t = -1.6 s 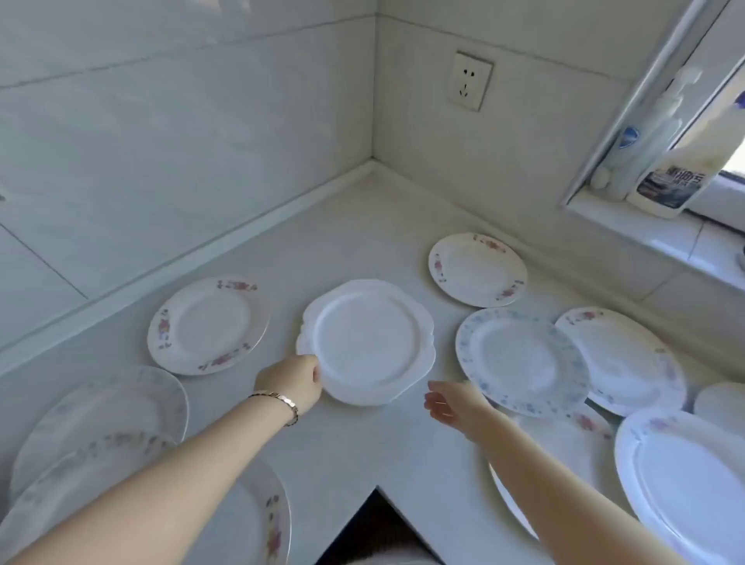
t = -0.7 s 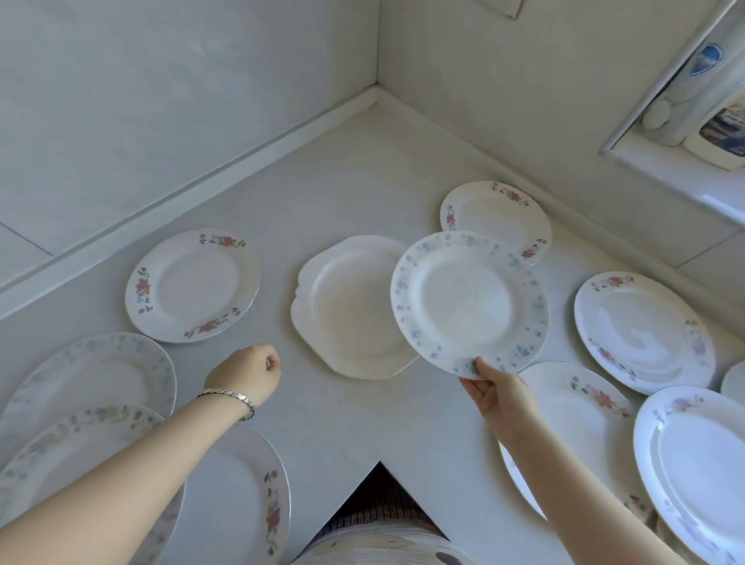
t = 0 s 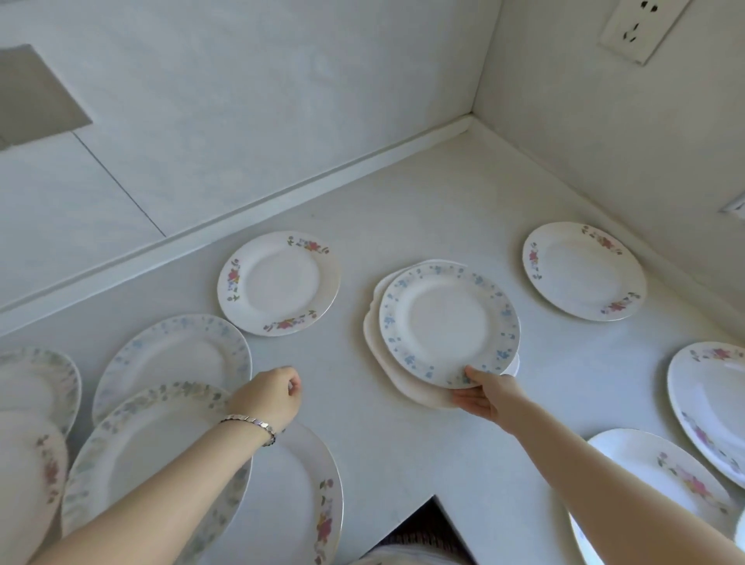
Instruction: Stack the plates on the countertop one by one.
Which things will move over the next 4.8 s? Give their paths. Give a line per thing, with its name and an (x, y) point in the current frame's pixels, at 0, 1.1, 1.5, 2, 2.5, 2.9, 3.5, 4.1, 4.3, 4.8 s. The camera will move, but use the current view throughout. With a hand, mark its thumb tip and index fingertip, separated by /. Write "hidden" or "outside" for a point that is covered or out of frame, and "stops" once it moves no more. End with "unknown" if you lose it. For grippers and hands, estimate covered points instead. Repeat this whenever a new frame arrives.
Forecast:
white scalloped plates: (438, 338) (437, 340) (417, 390) (413, 400) stops
blue floral rim plate: (449, 325) (440, 335) (420, 387) (413, 399) (410, 402) (410, 402) (410, 402) hidden hidden hidden
green-blue floral rim plate: (157, 478) (157, 478) (157, 478) (157, 478) (162, 481) (161, 480) (359, 401) (412, 403) (410, 400) (412, 396)
left hand: (285, 384)/(297, 393) (315, 395)/(329, 394) (353, 425)/(360, 422) (331, 419)/(335, 417) (112, 521)/(77, 537) (83, 560)/outside (282, 411)/(282, 422) (334, 397)/(337, 414) (336, 387)/(326, 395) (335, 380)/(326, 368)
right hand: (462, 373)/(464, 384) (503, 391)/(505, 368) (479, 461)/(487, 429) (488, 461)/(484, 474) (349, 420)/(342, 421) (376, 422)/(364, 424) (508, 398)/(490, 396) (524, 410)/(508, 405) (518, 410)/(501, 407) (523, 417)/(507, 413)

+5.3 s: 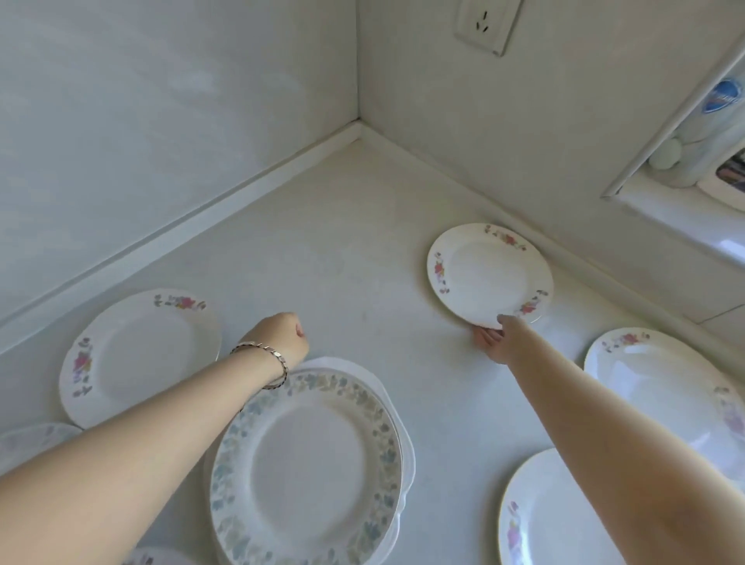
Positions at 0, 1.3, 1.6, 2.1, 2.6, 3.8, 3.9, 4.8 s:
pink flower plate: (490, 276) (326, 470) (320, 476) (306, 485) (306, 485) hidden hidden hidden
pink flower plate: outside outside outside outside outside (296, 489) (296, 483) (315, 470)
left hand: (289, 331)/(297, 341) outside outside outside outside (202, 467)/(194, 516) (205, 470)/(204, 509) (206, 477)/(179, 519)
right hand: (494, 316)/(491, 320) (393, 510)/(387, 497) (389, 496)/(394, 527) (362, 492)/(383, 535) (313, 518)/(337, 554) (450, 457)/(456, 490) (449, 456)/(456, 488) (372, 442)/(387, 474)

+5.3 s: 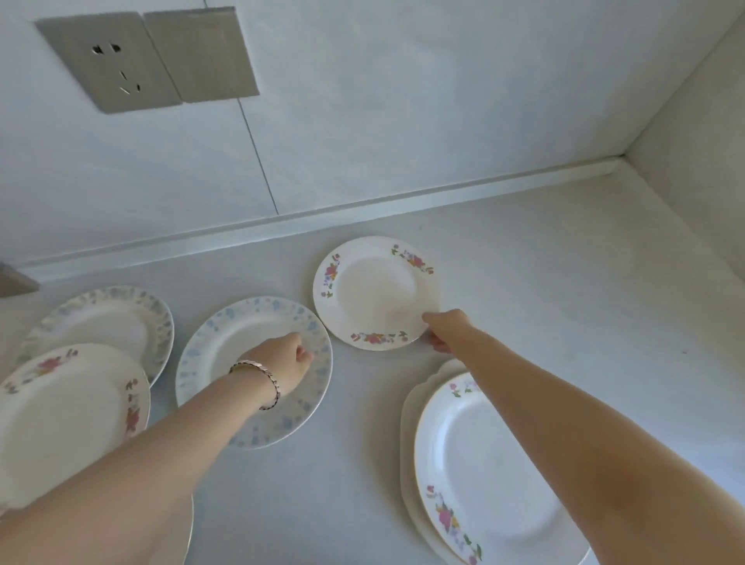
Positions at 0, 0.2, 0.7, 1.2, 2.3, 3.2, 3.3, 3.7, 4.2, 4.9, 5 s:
pink flower plate: (376, 292) (377, 292) (466, 349) (538, 512) (504, 475) (504, 475) (504, 475) (504, 475) hidden hidden hidden
blue floral rim plate: (254, 370) (254, 370) (254, 370) (254, 370) (254, 370) (290, 376) (335, 375) (486, 461) (484, 458) (500, 451) (500, 451)
left hand: (304, 346)/(297, 356) (288, 347)/(284, 353) (302, 395)/(302, 402) (330, 447)/(331, 460) (306, 472)/(311, 485) (268, 432)/(264, 429) (295, 435)/(291, 424) (417, 492)/(426, 478) (424, 468)/(419, 478) (382, 442)/(382, 470) (333, 439)/(339, 459)
right hand: (425, 321)/(425, 329) (409, 325)/(412, 325) (528, 392)/(528, 391) outside (564, 495)/(580, 525) (558, 477)/(561, 483) (583, 480)/(586, 486) (678, 524)/(681, 544) (671, 539)/(671, 554) (584, 436)/(582, 438) (529, 405)/(531, 406)

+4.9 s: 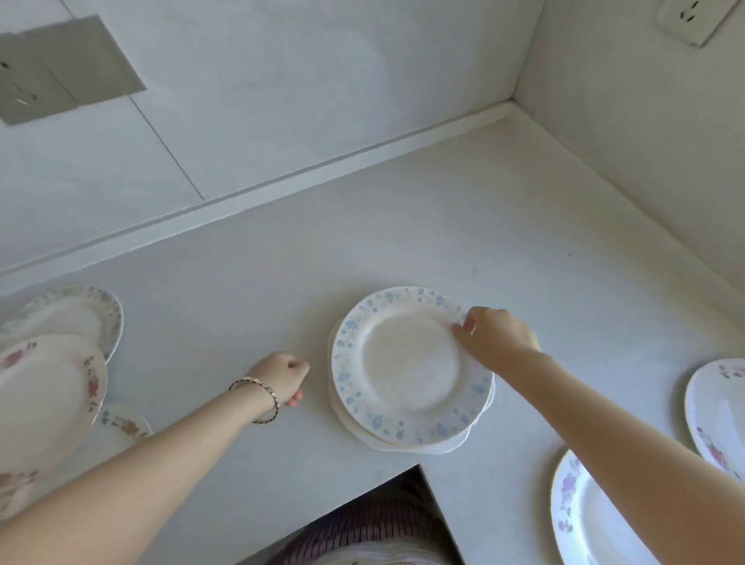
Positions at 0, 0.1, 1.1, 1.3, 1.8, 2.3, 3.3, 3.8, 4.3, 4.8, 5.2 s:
pink flower plate: (35, 414) (35, 414) (33, 408) (25, 412) (159, 338) (387, 355) (411, 362) (414, 353) stops
green-blue floral rim plate: (56, 332) (56, 332) (56, 332) (56, 332) (56, 332) (56, 332) (56, 332) (56, 332) (56, 332) (55, 350) (46, 350)
left hand: (302, 362)/(302, 381) (260, 366)/(264, 378) outside outside (88, 375)/(79, 373) (327, 365)/(328, 363) (355, 350)/(343, 320) (324, 344)/(316, 337) (43, 419)/(48, 412) (24, 407)/(37, 398) (15, 404)/(20, 386)
right hand: (458, 320)/(464, 326) (408, 303)/(419, 308) (142, 383)/(168, 380) (146, 382)/(171, 380) (294, 341)/(300, 362) (491, 337)/(498, 347) (508, 336)/(515, 348) (436, 303)/(443, 311) (198, 328)/(215, 330) (176, 339)/(194, 345) (220, 338)/(234, 343)

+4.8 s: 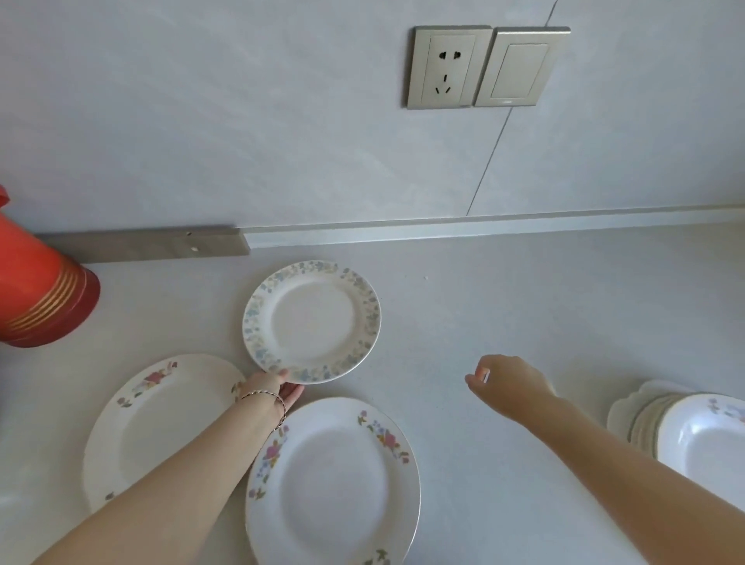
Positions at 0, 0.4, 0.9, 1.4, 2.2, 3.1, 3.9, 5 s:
green-blue floral rim plate: (312, 322) (324, 325) (640, 419) outside outside outside stops
pink flower plate: (333, 492) (333, 492) (333, 492) (333, 492) (333, 492) (333, 492) (338, 501) outside
left hand: (292, 374)/(294, 367) (304, 375)/(302, 355) (554, 431)/(587, 421) (685, 487)/(725, 480) (693, 481)/(685, 482) (448, 442)/(444, 431) (307, 414)/(284, 440) (685, 418)/(684, 454)
right hand: (473, 369)/(477, 377) (535, 390)/(534, 397) outside outside outside (656, 421)/(653, 434) (528, 428)/(532, 443) outside

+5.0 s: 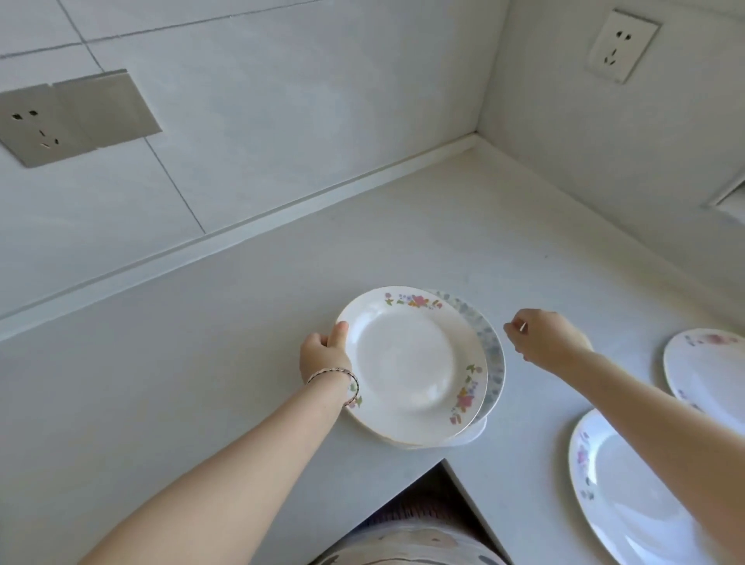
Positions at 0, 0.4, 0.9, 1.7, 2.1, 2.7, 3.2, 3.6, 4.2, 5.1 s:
pink flower plate: (410, 366) (428, 359) (428, 361) (420, 352) (420, 352) (420, 352) (420, 352) (420, 352) hidden hidden
pink flower plate: outside outside outside outside outside (47, 387) (397, 328) (428, 343) (426, 362) (427, 360)
left hand: (341, 323)/(335, 350) (360, 325)/(345, 345) (369, 326)/(348, 333) (13, 564)/(24, 563) outside (20, 455)/outside (347, 359)/(348, 339) (377, 368)/(384, 349) (378, 367)/(364, 380) (383, 321)/(370, 288)
right hand: (510, 321)/(513, 336) (514, 322)/(517, 337) (516, 321)/(519, 335) (174, 402)/(191, 400) (127, 431)/(148, 431) (265, 359)/(264, 375) (503, 323)/(506, 335) (544, 342)/(543, 354) (531, 349)/(529, 362) (537, 385)/(536, 398)

